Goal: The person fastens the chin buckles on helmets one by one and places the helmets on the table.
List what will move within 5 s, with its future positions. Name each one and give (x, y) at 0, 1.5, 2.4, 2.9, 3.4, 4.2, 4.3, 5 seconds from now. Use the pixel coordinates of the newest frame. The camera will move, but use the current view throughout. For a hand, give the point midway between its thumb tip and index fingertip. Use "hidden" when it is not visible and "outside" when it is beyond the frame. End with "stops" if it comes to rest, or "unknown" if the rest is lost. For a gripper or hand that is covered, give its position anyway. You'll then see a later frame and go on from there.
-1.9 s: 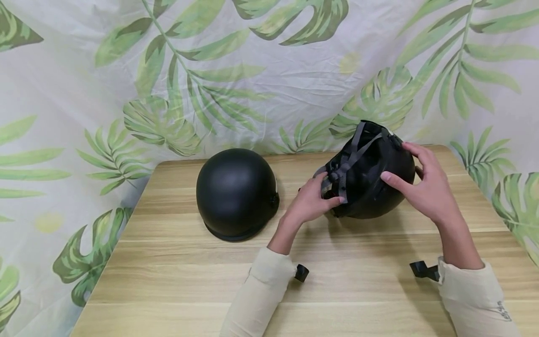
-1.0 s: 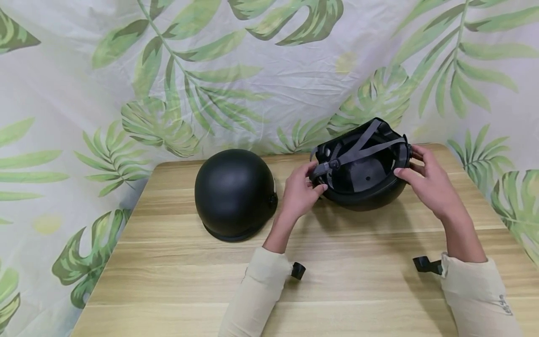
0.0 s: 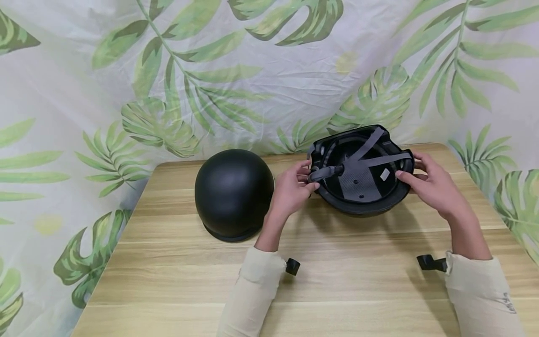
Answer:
black helmet with chin strap: (361, 170) (369, 181) stops
left hand: (305, 173) (297, 168) (295, 174) (300, 180) (300, 180) (285, 164) stops
right hand: (388, 161) (395, 160) (313, 178) (312, 185) (314, 186) (333, 177) (330, 180) (312, 187)

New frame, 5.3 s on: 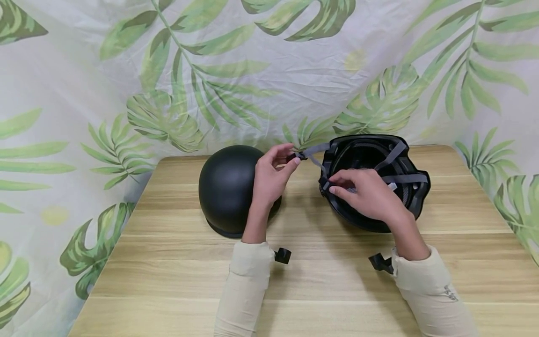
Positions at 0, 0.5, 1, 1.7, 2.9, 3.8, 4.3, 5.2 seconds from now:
black helmet with chin strap: (375, 182) (372, 179) (369, 184) (364, 182) stops
left hand: (287, 153) (281, 146) (278, 141) (286, 142) (295, 149) (304, 148) (313, 156) (320, 161)
right hand: (319, 187) (321, 187) (318, 186) (318, 179) (334, 162) (339, 162) stops

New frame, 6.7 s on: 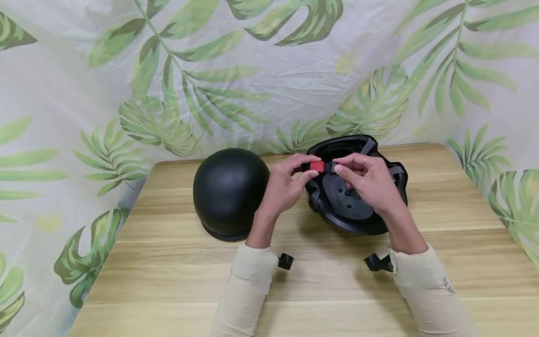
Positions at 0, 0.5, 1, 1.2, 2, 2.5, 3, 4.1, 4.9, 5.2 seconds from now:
left hand: (310, 167) (311, 171) (315, 167) (313, 167) (319, 169) (321, 176) (320, 180) (314, 173) (300, 165) (299, 165)
right hand: (322, 166) (319, 168) (324, 165) (325, 164) (337, 165) (337, 173) (336, 178) (351, 168) (371, 163) (371, 162)

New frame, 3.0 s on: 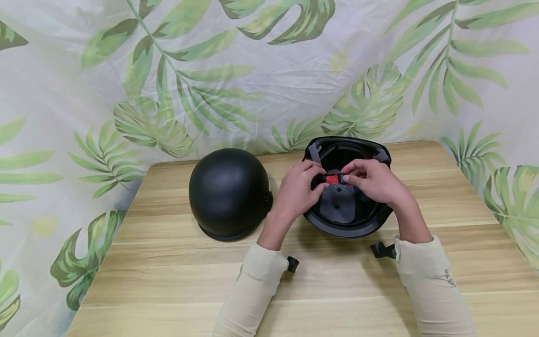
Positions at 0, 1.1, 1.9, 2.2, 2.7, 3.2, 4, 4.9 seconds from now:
black helmet with chin strap: (347, 186) (347, 184) (346, 179) (345, 178) (345, 177) (345, 176) (345, 174) (346, 171)
left hand: (315, 178) (309, 172) (295, 164) (294, 164) (296, 165) (294, 165) (296, 163) (302, 162)
right hand: (331, 176) (345, 165) (365, 161) (366, 160) (366, 162) (365, 162) (373, 159) (372, 166)

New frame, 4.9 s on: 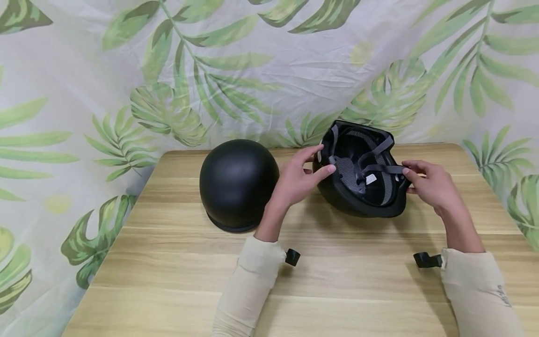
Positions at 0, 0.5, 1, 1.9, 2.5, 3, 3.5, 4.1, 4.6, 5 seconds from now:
black helmet with chin strap: (362, 169) (359, 171) (352, 172) (350, 172) (344, 171) (344, 173) (343, 171) (342, 170) (342, 170) (350, 169)
right hand: (390, 165) (387, 173) (375, 179) (368, 181) (367, 184) (364, 190) (362, 182) (347, 152) (340, 152) (357, 145)

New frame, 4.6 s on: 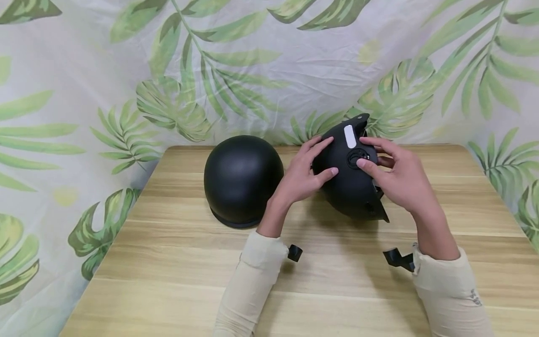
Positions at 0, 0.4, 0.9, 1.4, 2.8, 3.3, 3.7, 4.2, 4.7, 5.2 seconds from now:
black helmet with chin strap: (349, 168) (357, 168) (364, 168) (366, 167) (375, 170) (381, 170) (380, 172) (378, 174) (377, 173) (381, 176)
left hand: (323, 154) (322, 152) (322, 153) (324, 151) (328, 153) (327, 156) (328, 157) (327, 156) (327, 155) (333, 160)
right hand: (347, 151) (364, 144) (384, 135) (393, 135) (396, 145) (405, 144) (405, 147) (402, 150) (394, 143) (405, 154)

